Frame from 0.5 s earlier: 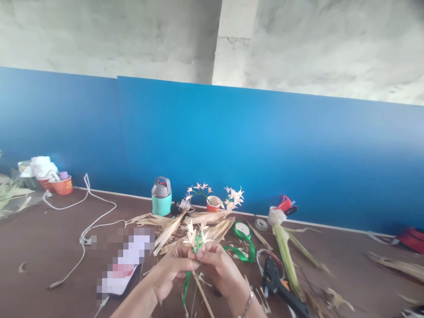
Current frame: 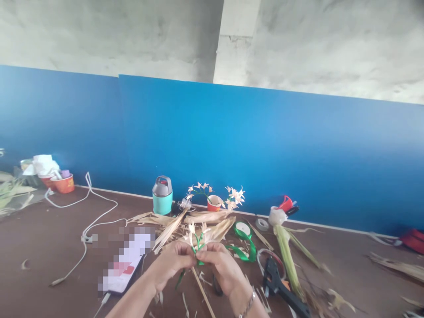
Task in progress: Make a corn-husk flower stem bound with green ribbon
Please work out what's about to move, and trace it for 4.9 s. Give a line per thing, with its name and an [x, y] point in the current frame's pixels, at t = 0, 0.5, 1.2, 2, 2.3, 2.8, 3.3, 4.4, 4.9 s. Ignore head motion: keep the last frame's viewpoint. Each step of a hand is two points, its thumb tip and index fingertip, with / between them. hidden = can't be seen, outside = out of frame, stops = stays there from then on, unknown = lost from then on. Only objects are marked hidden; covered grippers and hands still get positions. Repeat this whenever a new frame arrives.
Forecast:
green ribbon strip: [182, 276] [187, 275] [184, 279] [184, 276] [188, 275] [159, 268] [187, 272] [198, 260] [201, 269]
left hand: [198, 261]/[192, 265] [196, 259]/[191, 259] [191, 268]/[188, 269] [198, 259]/[191, 262] [199, 257]/[194, 260] [199, 250]/[195, 263] [200, 253]/[189, 257] [196, 262]/[196, 265] [198, 269]/[197, 270]
right hand: [197, 257]/[201, 258] [197, 252]/[203, 255] [196, 262]/[202, 259] [195, 252]/[201, 256] [198, 248]/[201, 254] [196, 244]/[197, 252] [201, 250]/[199, 251] [198, 261]/[196, 255] [200, 265]/[197, 257]

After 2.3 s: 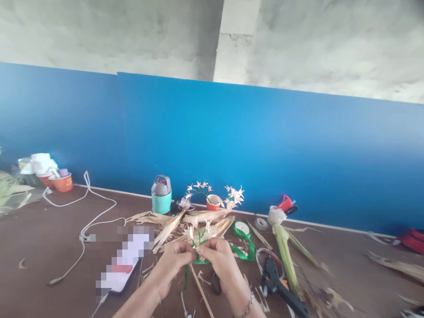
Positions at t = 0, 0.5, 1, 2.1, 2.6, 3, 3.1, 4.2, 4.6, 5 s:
green ribbon strip: [186, 274] [157, 267] [186, 271] [197, 259] [199, 268] [156, 265] [159, 264] [193, 273] [191, 280] [191, 283]
left hand: [197, 256]/[193, 259] [198, 249]/[193, 262] [198, 252]/[187, 256] [195, 261]/[194, 264] [196, 269]/[196, 269] [197, 265]/[193, 268] [196, 263]/[193, 267] [196, 257]/[189, 253] [197, 270]/[192, 261] [194, 274]/[192, 266]
right hand: [196, 247]/[200, 253] [195, 243]/[195, 251] [200, 249]/[198, 250] [196, 260]/[194, 254] [199, 264]/[196, 256] [198, 259]/[203, 263] [199, 257]/[203, 262] [201, 247]/[199, 255] [202, 261]/[200, 259] [200, 263]/[200, 263]

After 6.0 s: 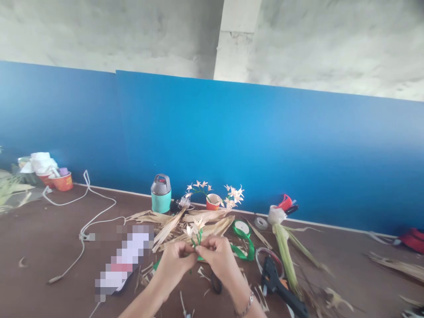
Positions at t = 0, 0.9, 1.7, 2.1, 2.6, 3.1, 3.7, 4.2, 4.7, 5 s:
corn-husk flower sprig with green stem: [196, 235] [195, 235] [196, 237] [200, 243] [199, 242] [200, 245] [199, 244] [197, 240] [199, 239] [202, 238]
green ribbon strip: [157, 264] [157, 265] [193, 273] [173, 254] [171, 255] [172, 253] [166, 257] [159, 263] [194, 252] [197, 257]
left hand: [199, 255]/[195, 260] [195, 255]/[194, 262] [199, 264]/[188, 260] [198, 280]/[187, 269] [199, 275]/[192, 272] [196, 275]/[197, 273] [197, 275]/[193, 271] [195, 264]/[193, 266] [194, 264]/[192, 269] [195, 265]/[194, 264]
right hand: [198, 248]/[200, 254] [201, 248]/[200, 255] [201, 252]/[200, 258] [204, 265]/[197, 274] [201, 263]/[200, 273] [203, 268]/[202, 274] [200, 264]/[204, 270] [199, 256]/[203, 263] [199, 258]/[201, 258] [204, 257]/[197, 253]

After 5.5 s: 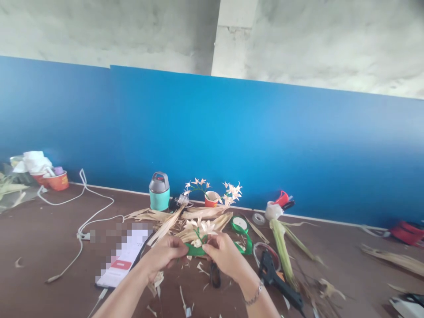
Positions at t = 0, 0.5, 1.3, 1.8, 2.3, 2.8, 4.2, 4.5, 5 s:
corn-husk flower sprig with green stem: [201, 232] [195, 235] [197, 240] [195, 238] [193, 232] [190, 227] [197, 238] [178, 222] [161, 212]
green ribbon strip: [194, 251] [195, 251] [194, 251] [193, 247] [198, 254] [197, 253] [158, 259] [191, 251] [166, 256]
left hand: [191, 249]/[184, 258] [200, 252]/[201, 244] [197, 265]/[194, 266] [197, 259]/[192, 264] [196, 253]/[188, 255] [194, 244]/[187, 249] [197, 266]/[196, 268] [185, 236]/[178, 242] [171, 224]/[165, 230]
right hand: [206, 247]/[203, 249] [200, 249]/[194, 245] [202, 258]/[203, 263] [195, 253]/[197, 256] [198, 239]/[200, 239] [204, 229]/[206, 219] [203, 231]/[207, 217] [225, 218]/[224, 219] [224, 219]/[221, 216]

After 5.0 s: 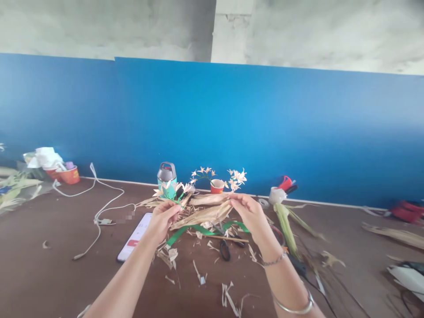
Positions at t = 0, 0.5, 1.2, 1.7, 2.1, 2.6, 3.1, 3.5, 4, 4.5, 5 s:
corn-husk flower sprig with green stem: [172, 195] [180, 198] [192, 205] [196, 212] [196, 212] [196, 207] [197, 209] [200, 212] [203, 214] [205, 215] [197, 209]
green ribbon strip: [180, 233] [184, 231] [202, 231] [206, 233] [209, 233] [204, 232] [208, 234] stops
left hand: [182, 205]/[177, 211] [189, 212]/[183, 216] [197, 217]/[192, 222] [204, 224]/[198, 227] [206, 221]/[201, 226] [204, 219]/[199, 223] [206, 221]/[201, 226] [207, 225]/[202, 230] [210, 229]/[206, 233] [213, 232]/[209, 235] [206, 224]/[202, 228]
right hand: [232, 199]/[229, 198] [228, 229]/[226, 227] [229, 224]/[220, 224] [220, 224]/[210, 217] [216, 217]/[212, 207] [211, 225]/[205, 224] [214, 221]/[206, 228] [217, 223]/[211, 231] [215, 223]/[211, 232] [215, 223]/[212, 234] [219, 223]/[209, 227]

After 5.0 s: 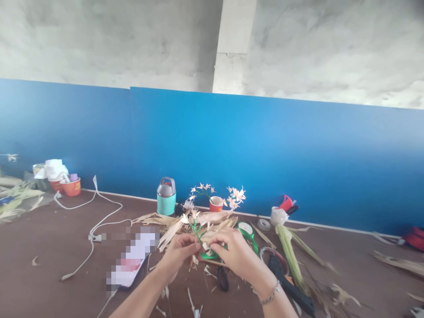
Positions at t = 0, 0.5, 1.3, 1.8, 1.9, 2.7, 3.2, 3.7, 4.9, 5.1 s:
green ribbon strip: [207, 256] [202, 254] [200, 254] [196, 250] [196, 250] [197, 250] [196, 251] [198, 252] [201, 254] [209, 257]
left hand: [203, 244]/[199, 249] [199, 240]/[196, 245] [200, 240]/[199, 246] [199, 240]/[199, 247] [199, 239]/[199, 246] [199, 235]/[194, 245] [201, 240]/[198, 246] [201, 242]/[192, 242] [204, 242]/[198, 244] [208, 254]/[201, 251]
right hand: [216, 244]/[206, 248] [200, 243]/[201, 248] [201, 240]/[204, 244] [201, 244]/[200, 246] [201, 244]/[201, 244] [205, 243]/[197, 246] [201, 243]/[200, 248] [200, 244]/[205, 249] [203, 243]/[196, 239] [205, 247]/[204, 251]

